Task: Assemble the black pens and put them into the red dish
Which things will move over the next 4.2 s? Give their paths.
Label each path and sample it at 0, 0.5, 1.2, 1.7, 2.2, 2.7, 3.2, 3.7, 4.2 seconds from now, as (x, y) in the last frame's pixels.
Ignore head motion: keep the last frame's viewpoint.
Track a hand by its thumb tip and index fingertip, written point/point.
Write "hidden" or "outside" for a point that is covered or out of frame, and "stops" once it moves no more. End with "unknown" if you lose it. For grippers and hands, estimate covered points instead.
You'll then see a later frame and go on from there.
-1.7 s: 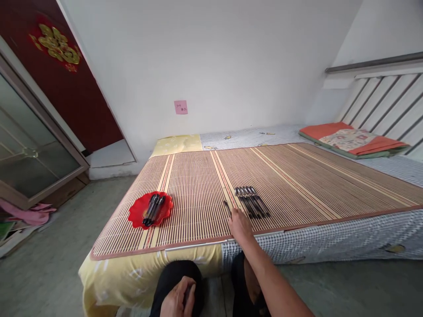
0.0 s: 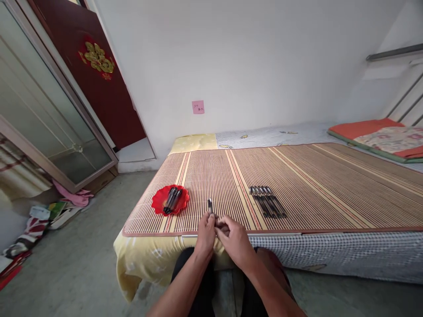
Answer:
black pen barrel: (210, 209) (223, 226) (227, 239) (227, 243) (231, 248) (233, 253) (233, 250) (233, 252) (232, 247)
thin pen refill with tip: (220, 225) (227, 227) (255, 215) (260, 220) (272, 223) (272, 225) (276, 225) (271, 228) (238, 230)
left hand: (218, 212)/(215, 219) (227, 235)/(230, 239) (229, 247)/(235, 244) (228, 247)/(233, 242) (232, 252)/(235, 262) (236, 256)/(240, 259) (234, 255)/(240, 254) (235, 258)/(241, 256) (236, 254)/(243, 255)
right hand: (215, 224)/(217, 228) (225, 217)/(225, 222) (273, 202)/(270, 200) (274, 207)/(269, 204) (288, 213)/(283, 206) (289, 212)/(284, 206) (295, 211)/(289, 206) (287, 214)/(280, 207) (245, 225)/(232, 219)

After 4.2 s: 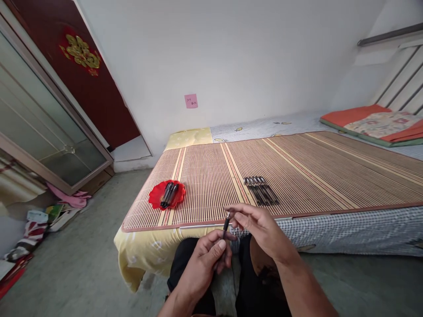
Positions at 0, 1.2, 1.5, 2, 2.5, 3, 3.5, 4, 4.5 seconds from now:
black pen barrel: (224, 233) (227, 231) (226, 228) (224, 233) (228, 240) (223, 231) (199, 223) stops
black pen cap: (246, 180) (246, 180) (246, 180) (246, 180) (246, 180) (246, 180) (238, 183) (231, 185) (217, 196)
left hand: (228, 239)/(235, 240) (230, 239)/(235, 242) (227, 240)/(234, 241) (229, 243)/(231, 246) (228, 242)/(234, 252) (227, 240)/(222, 247) (201, 231)/(202, 235) stops
right hand: (235, 212)/(224, 207) (226, 212)/(223, 214) (227, 208)/(220, 210) (221, 214)/(222, 220) (225, 211)/(227, 218) (221, 212)/(219, 218) (238, 188)/(239, 186) (233, 188)/(234, 188) (216, 202)/(216, 200)

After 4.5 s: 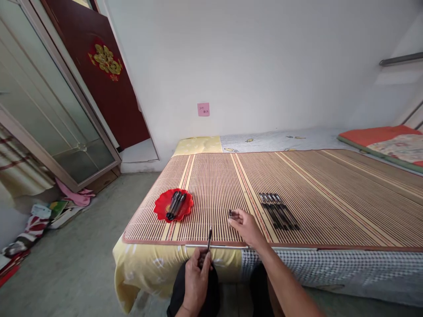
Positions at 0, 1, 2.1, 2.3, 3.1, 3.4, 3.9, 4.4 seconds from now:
black pen barrel: (209, 242) (211, 243) (170, 217) (174, 205) (236, 278) (238, 276) (177, 208) hidden
black pen cap: (233, 214) (214, 229) hidden hidden (245, 262) (245, 263) hidden hidden
left hand: (212, 251)/(211, 256) (209, 255)/(215, 259) (177, 219)/(175, 222) (175, 208)/(174, 211) (241, 278)/(234, 289) (244, 279)/(234, 287) (183, 215)/(182, 219) unknown
right hand: (229, 218)/(228, 216) (218, 235)/(216, 229) (234, 254)/(231, 259) (229, 253)/(228, 259) (243, 244)/(235, 250) (241, 246)/(236, 255) (230, 258)/(224, 262) (223, 269)/(220, 270)

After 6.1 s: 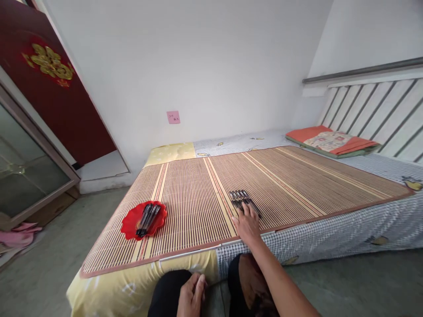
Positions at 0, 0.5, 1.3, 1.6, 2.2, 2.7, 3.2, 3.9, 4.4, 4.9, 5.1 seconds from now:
black pen barrel: (235, 208) (229, 211) (231, 208) (230, 209) (232, 208) (228, 208) (227, 209) (197, 231) (205, 225) (219, 230) (223, 232)
thin pen refill with tip: hidden hidden hidden hidden hidden hidden hidden hidden (223, 215) (225, 222) (226, 226)
left hand: (204, 275)/(204, 293) (205, 275)/(205, 293) (205, 275)/(205, 292) (205, 275)/(205, 293) (205, 275)/(205, 294) (206, 274)/(205, 293) (206, 276)/(204, 295) (202, 237)/(205, 243) (214, 234)/(213, 237) (229, 241)/(226, 246) (233, 245)/(228, 251)
right hand: (234, 216)/(237, 209) (235, 214)/(238, 210) (234, 216)/(233, 212) (233, 215)/(237, 209) (232, 216)/(235, 213) (233, 216)/(232, 215) (233, 214)/(231, 213) (235, 216)/(234, 216) (223, 217)/(222, 221) (226, 226)/(226, 231) (229, 227)/(227, 230)

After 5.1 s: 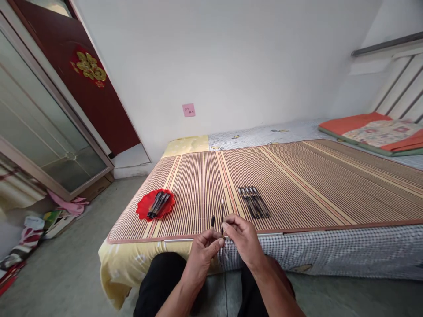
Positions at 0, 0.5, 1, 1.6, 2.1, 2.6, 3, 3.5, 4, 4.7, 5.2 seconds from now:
black pen barrel: (213, 225) (219, 235) (220, 245) (215, 249) (216, 250) (219, 252) (219, 260) (219, 261) (214, 262) (213, 281) (211, 274)
thin pen refill with tip: (222, 219) (231, 233) (246, 221) (242, 231) (244, 232) (223, 235) hidden hidden hidden hidden hidden
left hand: (225, 238)/(222, 242) (232, 253)/(227, 256) (217, 244)/(227, 251) (213, 251)/(221, 254) (214, 254)/(220, 256) (218, 260)/(227, 264) (219, 263)/(224, 268) (220, 269)/(223, 273) (216, 273)/(215, 278) (211, 275)/(222, 288) (218, 284)/(210, 280)
right hand: (223, 220)/(223, 223) (234, 210)/(228, 212) (265, 206)/(261, 203) (265, 215)/(258, 209) (264, 215)/(256, 210) (225, 232)/(214, 233) (217, 247)/(215, 253) (222, 233)/(215, 235) (220, 233)/(212, 238) (214, 246)/(211, 252) (214, 244)/(206, 243)

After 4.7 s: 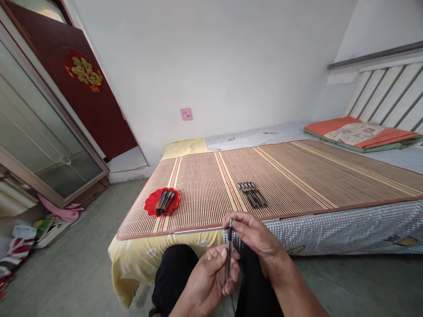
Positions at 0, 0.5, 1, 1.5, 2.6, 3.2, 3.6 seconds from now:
black pen barrel: (229, 249) (227, 245) (225, 243) (225, 243) (195, 235) stops
black pen cap: (241, 186) (241, 186) (241, 186) (241, 186) hidden hidden (221, 198)
left hand: (227, 246)/(236, 256) (234, 250)/(225, 252) (232, 248)/(224, 250) (231, 247)/(224, 251) (197, 240)/(198, 242) stops
right hand: (229, 221)/(225, 227) (227, 221)/(220, 223) (229, 218)/(220, 220) (225, 221)/(220, 225) (228, 193)/(234, 188) (231, 194)/(230, 193) (223, 200)/(221, 201)

